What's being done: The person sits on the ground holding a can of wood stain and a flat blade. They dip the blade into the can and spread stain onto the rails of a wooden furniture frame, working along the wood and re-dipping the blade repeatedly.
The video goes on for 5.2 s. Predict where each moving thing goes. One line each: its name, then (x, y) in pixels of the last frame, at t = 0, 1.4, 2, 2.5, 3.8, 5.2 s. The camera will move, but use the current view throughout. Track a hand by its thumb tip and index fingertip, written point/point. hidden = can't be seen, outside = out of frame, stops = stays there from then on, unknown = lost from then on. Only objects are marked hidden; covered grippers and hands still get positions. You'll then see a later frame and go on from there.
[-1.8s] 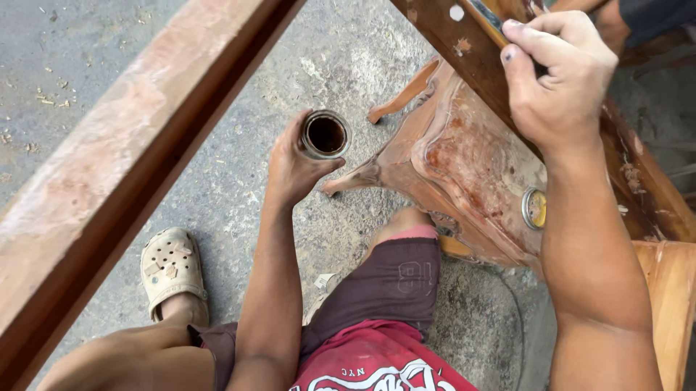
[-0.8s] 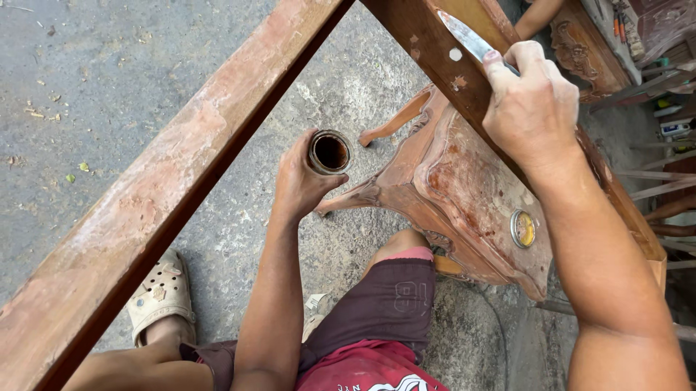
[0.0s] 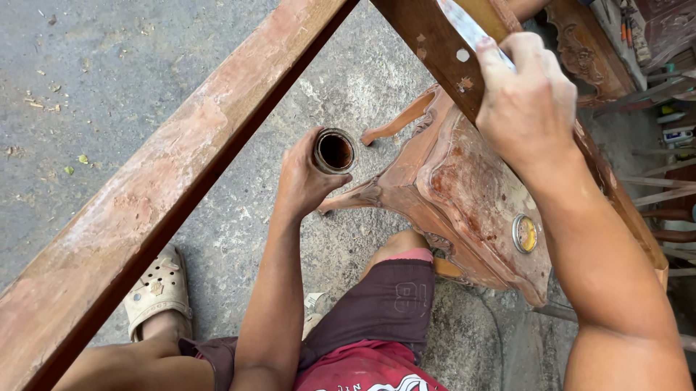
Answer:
flat steel blade with dark handle: (478, 38) (510, 7) outside (478, 3) (488, 4) (486, 1)
right hand: (499, 75)/(488, 51) (577, 32)/(543, 18) (552, 29)/(529, 13) (514, 28)/(501, 7) (531, 28)/(511, 20) (534, 30)/(510, 14)

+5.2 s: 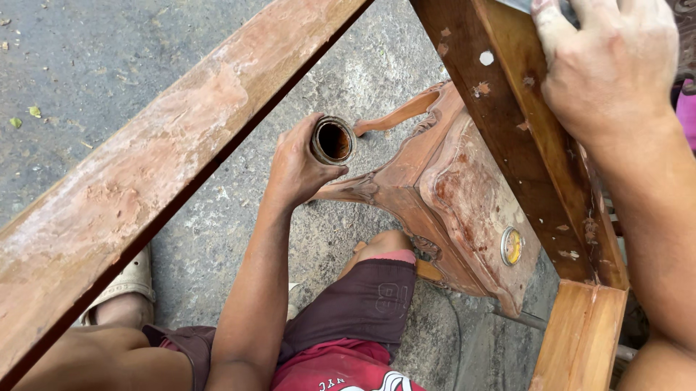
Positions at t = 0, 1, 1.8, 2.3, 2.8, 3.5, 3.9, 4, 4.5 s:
small open can of wood stain: (333, 141) (333, 142) (331, 140) (326, 139) (323, 136) (324, 133) (349, 135) (352, 131) (359, 132)
flat steel blade with dark handle: (527, 4) (524, 35) (522, 33) (536, 28) (553, 78) (532, 95) (402, 167) (389, 157) (384, 146)
left hand: (344, 174)/(321, 116) (344, 175)/(323, 116) (344, 173)/(321, 115) (341, 171)/(315, 112) (337, 168)/(310, 109) (338, 167)/(312, 105) (366, 171)/(339, 100) (372, 173)/(345, 103) (391, 188)/(373, 121)
right hand: (571, 45)/(550, 23) (564, 74)/(547, 49) (557, 75)/(544, 48) (555, 69)/(548, 38) (567, 115)/(559, 85) (544, 132)/(538, 106) (436, 195)/(424, 169) (417, 192)/(406, 159) (399, 166)/(400, 164)

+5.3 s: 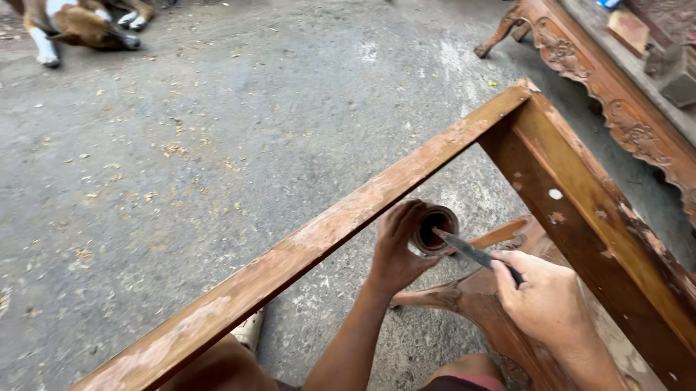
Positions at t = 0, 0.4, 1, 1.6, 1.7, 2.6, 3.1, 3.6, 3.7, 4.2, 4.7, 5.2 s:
flat steel blade with dark handle: (478, 255) (500, 252) (568, 186) (551, 146) (550, 144) (550, 137) (562, 134) (556, 133) (557, 129) (572, 131) (562, 126) (561, 128)
right hand: (497, 266)/(496, 254) (534, 273)/(525, 265) (605, 215)/(589, 200) (578, 169)/(566, 153) (574, 166)/(563, 152) (589, 154)/(571, 145) (608, 157)/(583, 145) (603, 150)/(583, 143) (604, 147)/(585, 140) (631, 150)/(608, 145) (614, 145)/(592, 140) (616, 145)/(591, 140)

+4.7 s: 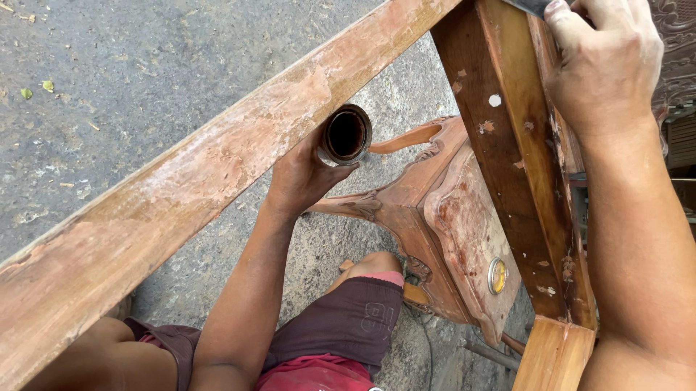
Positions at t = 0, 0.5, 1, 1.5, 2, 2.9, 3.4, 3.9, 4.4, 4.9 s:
flat steel blade with dark handle: (534, 5) (529, 9) (545, 32) (546, 16) (541, 33) (542, 10) (540, 35) (558, 17) (544, 31) (541, 38)
right hand: (578, 41)/(560, 30) (578, 40)/(557, 30) (604, 65)/(577, 52) (592, 56)/(565, 41) (602, 68)/(568, 46) (596, 46)/(551, 15) (599, 62)/(577, 49) (606, 39)/(582, 33) (597, 75)/(571, 58) (584, 72)/(558, 51)

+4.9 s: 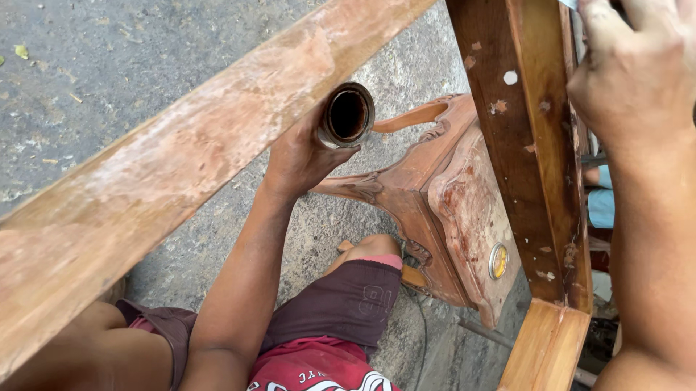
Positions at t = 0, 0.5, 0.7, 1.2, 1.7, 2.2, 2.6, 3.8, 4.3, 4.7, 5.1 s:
small open can of wood stain: (347, 115) (344, 113) (346, 116) (346, 115) (350, 117) (346, 113) (349, 116) (367, 124) (363, 123) (367, 125) (378, 128)
flat steel blade with dark handle: (570, 3) (575, 29) (567, 12) (554, 29) (549, 30) (579, 98) (574, 136) (390, 151) (431, 176) (425, 176) (411, 161)
left hand: (355, 152)/(333, 90) (354, 150)/(329, 92) (356, 152)/(331, 90) (355, 152)/(330, 92) (361, 151)/(341, 78) (354, 149)/(336, 73) (354, 153)/(341, 82) (380, 165)/(374, 114) (377, 153)/(350, 82) (372, 160)/(362, 91) (389, 173)/(378, 107)
right hand: (616, 44)/(588, 19) (627, 77)/(603, 53) (617, 69)/(596, 46) (599, 79)/(583, 59) (588, 77)/(571, 53) (600, 147)/(591, 124) (596, 163)/(587, 144) (395, 160)/(399, 163) (448, 193)/(450, 179) (442, 193)/(445, 178) (425, 192)/(425, 176)

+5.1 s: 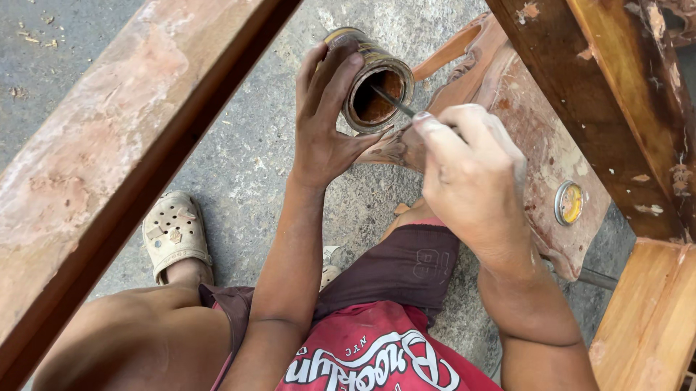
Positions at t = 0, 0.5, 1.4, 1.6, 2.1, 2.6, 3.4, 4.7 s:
small open can of wood stain: (370, 81) (372, 84) (360, 79) (349, 76) (355, 79) (345, 86) (356, 82) (358, 82)
flat steel blade with dark handle: (406, 110) (402, 106) (416, 113) (425, 116) (423, 122) (551, 108) outside outside
left hand: (398, 128)/(360, 58) (407, 136)/(375, 66) (384, 116)/(336, 51) (378, 110)/(313, 40) (380, 112)/(323, 39) (376, 113)/(321, 45) (377, 120)/(333, 46) (379, 121)/(332, 43)
right hand: (432, 140)/(423, 123) (420, 126)/(413, 110) (445, 121)/(438, 108) (452, 127)/(448, 113) (448, 147)/(445, 129) (563, 130)/(566, 115) (615, 26)/(609, 2) (618, 28)/outside

